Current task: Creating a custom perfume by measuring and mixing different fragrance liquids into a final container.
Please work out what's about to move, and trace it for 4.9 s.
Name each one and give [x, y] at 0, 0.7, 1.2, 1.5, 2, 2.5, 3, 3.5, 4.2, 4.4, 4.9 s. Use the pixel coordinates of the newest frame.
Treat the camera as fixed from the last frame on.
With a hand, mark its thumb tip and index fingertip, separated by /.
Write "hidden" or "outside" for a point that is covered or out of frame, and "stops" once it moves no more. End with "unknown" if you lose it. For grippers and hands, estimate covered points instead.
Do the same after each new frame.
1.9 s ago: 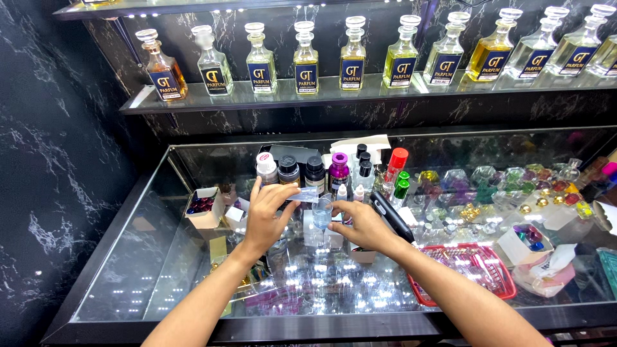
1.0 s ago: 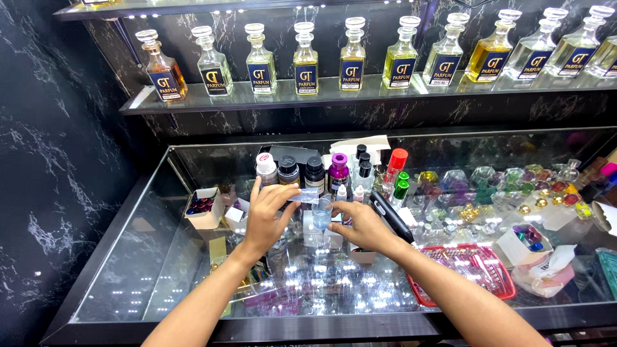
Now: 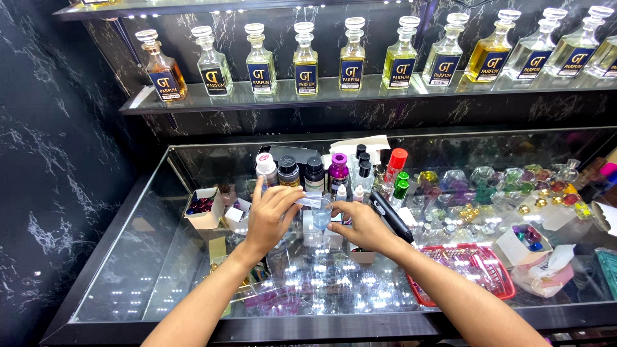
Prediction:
small clear plastic measuring cylinder: [307, 200] [313, 202] [304, 199] [295, 194] [292, 191] [290, 190] [295, 187] [297, 183] stops
small blue dropper bottle: [341, 198] [341, 198] [341, 198] [341, 198] [341, 198] [341, 198] [341, 201] [339, 195] [313, 206] stops
white dropper bottle cap: [341, 190] [341, 190] [341, 190] [341, 190] [341, 190] [343, 194] [345, 198] [347, 192] [327, 204] stops
left hand: [301, 203]/[303, 193] [302, 204]/[307, 195] [303, 205]/[304, 191] [300, 204]/[291, 188] [297, 203]/[289, 185] [293, 211]/[286, 208] [297, 214]/[296, 212] [304, 213]/[306, 209] [313, 217]/[310, 196] [311, 215]/[310, 199] [311, 215]/[312, 201]
right hand: [329, 227]/[328, 210] [329, 227]/[327, 210] [334, 221]/[328, 207] [343, 211]/[333, 200] [346, 208]/[341, 181] [344, 205]/[345, 197] [343, 199]/[347, 195] [343, 193]/[341, 187] [331, 207]/[326, 198] stops

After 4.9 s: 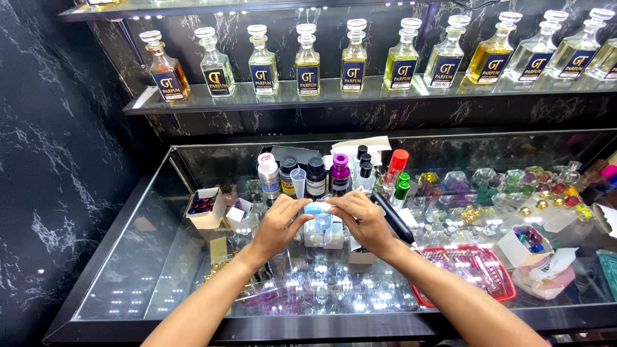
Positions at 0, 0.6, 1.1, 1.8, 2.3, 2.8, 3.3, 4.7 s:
white dropper bottle cap: [327, 206] [330, 204] [330, 203] [329, 203] [345, 192] [345, 198] [343, 203] [337, 194]
right hand: [330, 208]/[325, 200] [328, 210]/[326, 197] [328, 207]/[328, 197] [330, 208]/[327, 194] [343, 196]/[340, 186] [343, 202]/[341, 193] [343, 207]/[340, 199] [337, 199]/[337, 188]

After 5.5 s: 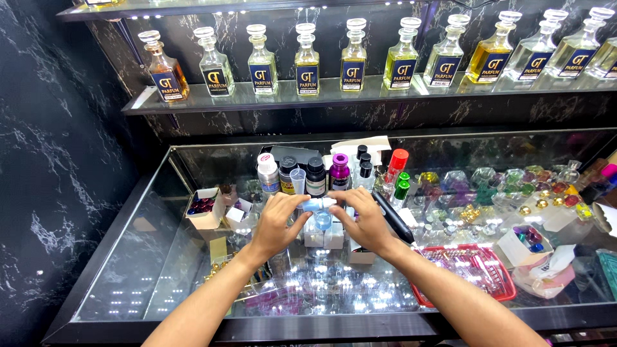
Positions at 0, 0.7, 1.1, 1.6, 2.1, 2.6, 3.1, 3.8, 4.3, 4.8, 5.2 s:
small blue dropper bottle: [311, 204] [313, 206] [314, 206] [314, 207] [315, 206] [339, 193] [345, 202] stops
white dropper bottle cap: [329, 201] [329, 203] [329, 204] [330, 205] [330, 202] [351, 188] [350, 195] [346, 191] stops
black handheld electric mixer: [393, 218] [393, 218] [393, 218] [393, 218] [393, 218] [393, 218] [393, 218] hidden hidden hidden [361, 214]
left hand: [309, 212]/[310, 199] [310, 212]/[311, 199] [310, 213]/[310, 199] [311, 214]/[311, 200] [312, 215]/[310, 198] [305, 208]/[303, 208] [300, 213]/[302, 211] [309, 224]/[309, 216] stops
right hand: [331, 205]/[327, 195] [329, 209]/[330, 195] [327, 211]/[327, 194] [328, 209]/[328, 201] [329, 206]/[328, 197] [348, 190]/[349, 181] [347, 200]/[347, 190] [350, 194]/[358, 195] [364, 207]/[375, 206] [368, 213]/[374, 208] [364, 219]/[361, 212]

